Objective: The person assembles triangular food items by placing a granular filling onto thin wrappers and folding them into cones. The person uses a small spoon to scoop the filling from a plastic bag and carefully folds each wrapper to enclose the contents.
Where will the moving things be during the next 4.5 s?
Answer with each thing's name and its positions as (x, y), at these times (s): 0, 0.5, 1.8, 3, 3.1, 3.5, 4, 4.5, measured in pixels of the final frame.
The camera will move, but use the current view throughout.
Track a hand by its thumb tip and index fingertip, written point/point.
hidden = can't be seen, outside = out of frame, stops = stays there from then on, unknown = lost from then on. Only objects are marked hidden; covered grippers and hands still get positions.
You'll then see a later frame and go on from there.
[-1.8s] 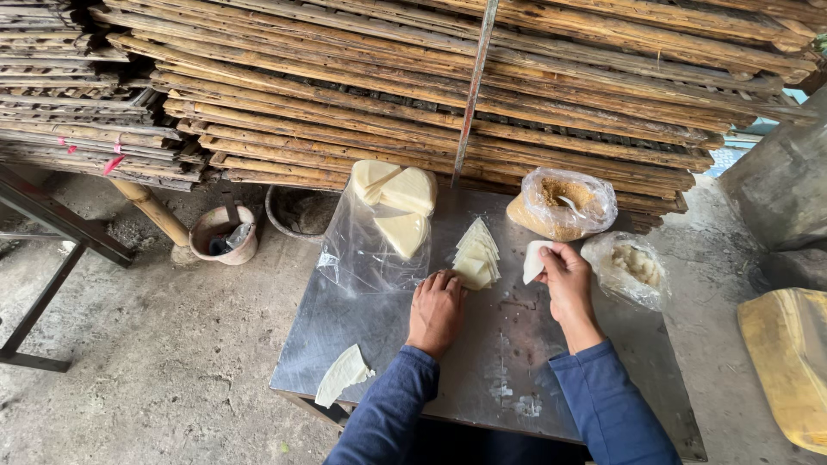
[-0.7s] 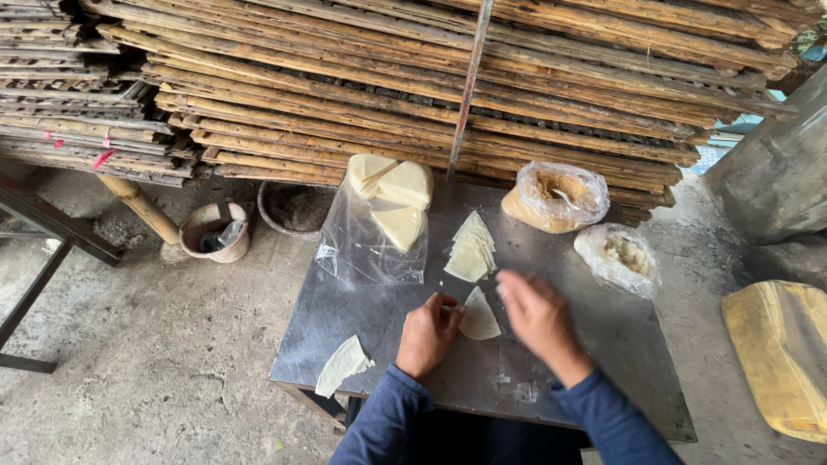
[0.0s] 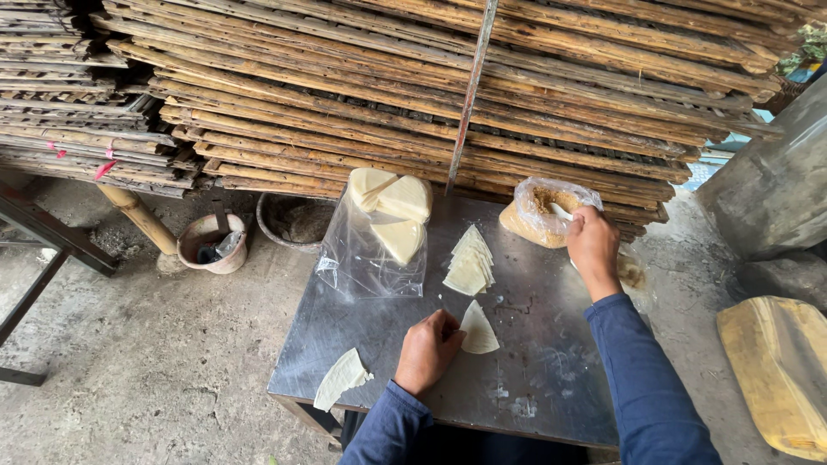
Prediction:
white plastic spoon: (562, 212) (573, 209) (491, 327) (486, 326) (487, 326) (545, 265) (565, 208) (565, 208)
right hand: (578, 218)/(577, 214) (600, 216)/(596, 214) (528, 331)/(523, 326) (518, 339)/(511, 331) (521, 339)/(515, 331) (589, 282)/(585, 274) (565, 245)/(559, 228) (492, 342)/(493, 335)

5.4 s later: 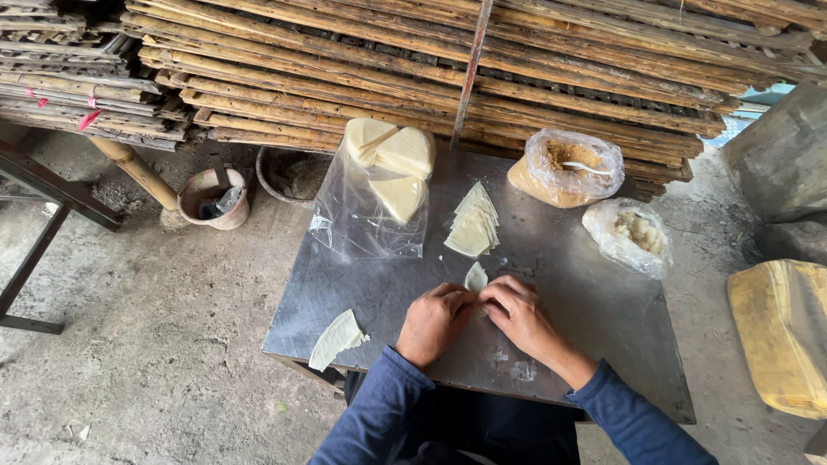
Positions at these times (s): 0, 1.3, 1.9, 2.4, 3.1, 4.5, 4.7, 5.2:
left hand: (470, 308)/(472, 300) (472, 291)/(472, 285) (472, 284)/(467, 277) (468, 290)/(466, 288) (469, 283)/(464, 277) (469, 282)/(463, 277) (470, 280)/(465, 275) (466, 297)/(466, 293)
right hand: (485, 307)/(485, 298) (490, 294)/(484, 287) (485, 299)/(480, 290) (478, 299)/(481, 285) (478, 290)/(481, 285) (483, 286)/(482, 270) (482, 285)/(481, 277) (483, 313)/(477, 293)

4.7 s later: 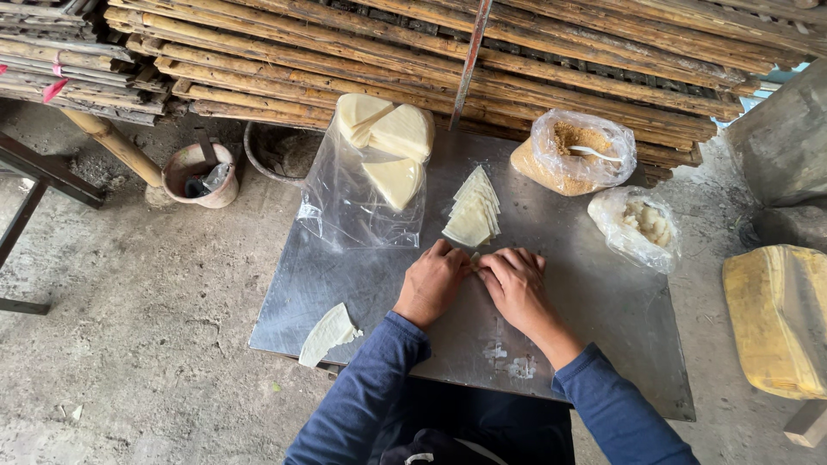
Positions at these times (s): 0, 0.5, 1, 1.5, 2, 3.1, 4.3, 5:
thin triangular wrapper: (474, 264) (473, 281) (468, 274) (470, 275) (473, 267) hidden hidden hidden
thin triangular wrapper: (467, 226) (467, 226) (467, 226) (467, 226) (467, 226) (467, 226) (484, 215) (486, 280)
left hand: (469, 267)/(464, 262) (465, 285)/(464, 280) (458, 273)/(454, 262) (455, 273)/(452, 262) (456, 270)/(453, 262) (451, 223)/(446, 221) (463, 228)/(461, 223) (461, 250)/(455, 250)
right hand: (482, 273)/(481, 264) (483, 302)/(477, 281) (461, 307)/(481, 258) (470, 300)/(480, 259) (482, 272)/(481, 258) (469, 419)/(461, 408) (500, 213)/(499, 212) (485, 310)/(479, 291)

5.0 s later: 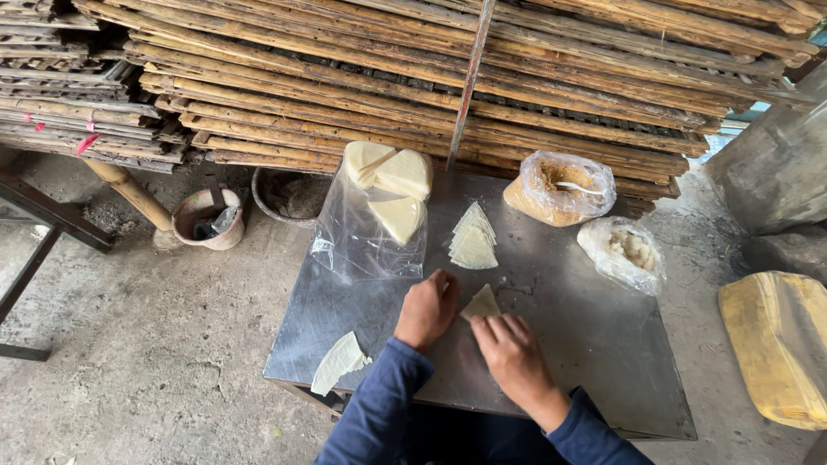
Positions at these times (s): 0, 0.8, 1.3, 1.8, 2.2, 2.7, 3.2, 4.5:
white plastic spoon: (578, 189) (572, 187) (572, 190) (576, 186) (526, 279) (491, 317) (488, 320) hidden
left hand: (458, 280)/(452, 279) (455, 319)/(452, 313) stops
right hand: (482, 335)/(475, 317) (587, 197)/(585, 185) (589, 196)/(588, 193) (601, 195)/(597, 194) (557, 293)/(550, 286) (527, 332)/(518, 317) (523, 342)/(512, 323) (525, 301)/(527, 294)

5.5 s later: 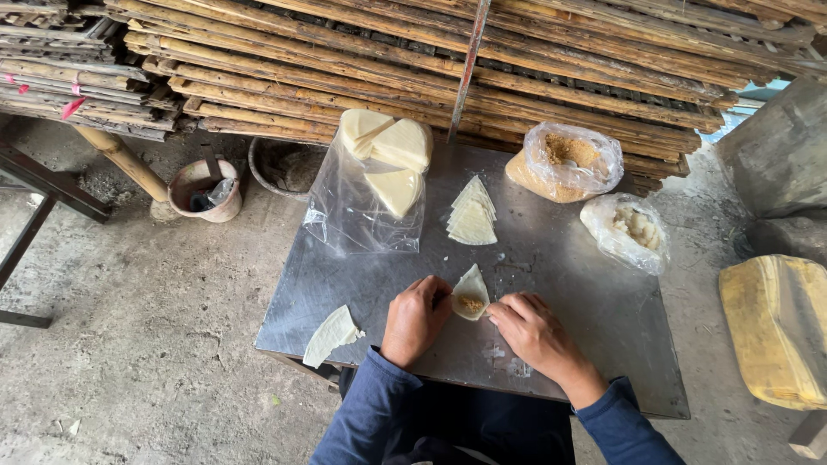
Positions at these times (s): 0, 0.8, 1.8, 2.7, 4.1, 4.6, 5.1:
left hand: (448, 298)/(445, 290) (445, 298)/(444, 291) (447, 301)/(445, 292) (456, 304)/(456, 291) (462, 319)/(480, 311) (460, 318)/(480, 309) (461, 314)/(473, 302)

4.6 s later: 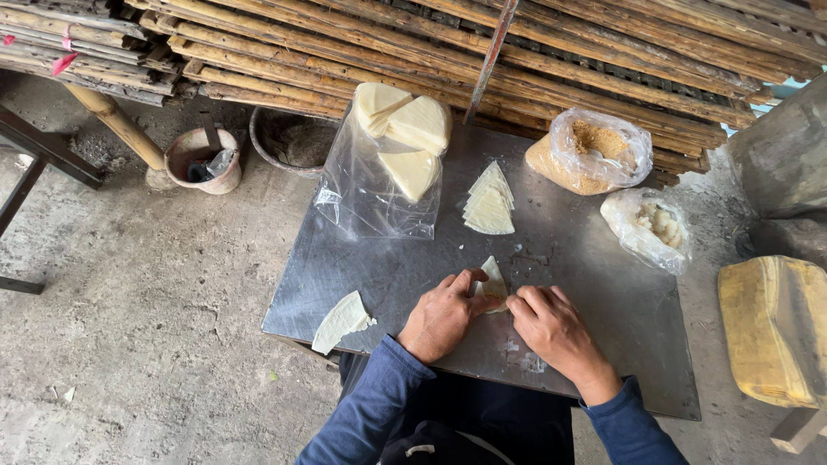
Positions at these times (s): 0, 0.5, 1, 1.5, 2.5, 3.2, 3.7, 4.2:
left hand: (479, 309)/(501, 301) (480, 305)/(494, 294) (484, 301)/(482, 292) (485, 303)/(487, 288) (484, 299)/(488, 285) (486, 275)/(483, 269) stops
right hand: (517, 312)/(511, 302) (507, 305)/(504, 291) (501, 305)/(500, 293) (496, 318)/(495, 301) (503, 296)/(500, 286) (500, 287)/(499, 278) (497, 287)/(497, 283) (493, 290)/(496, 282)

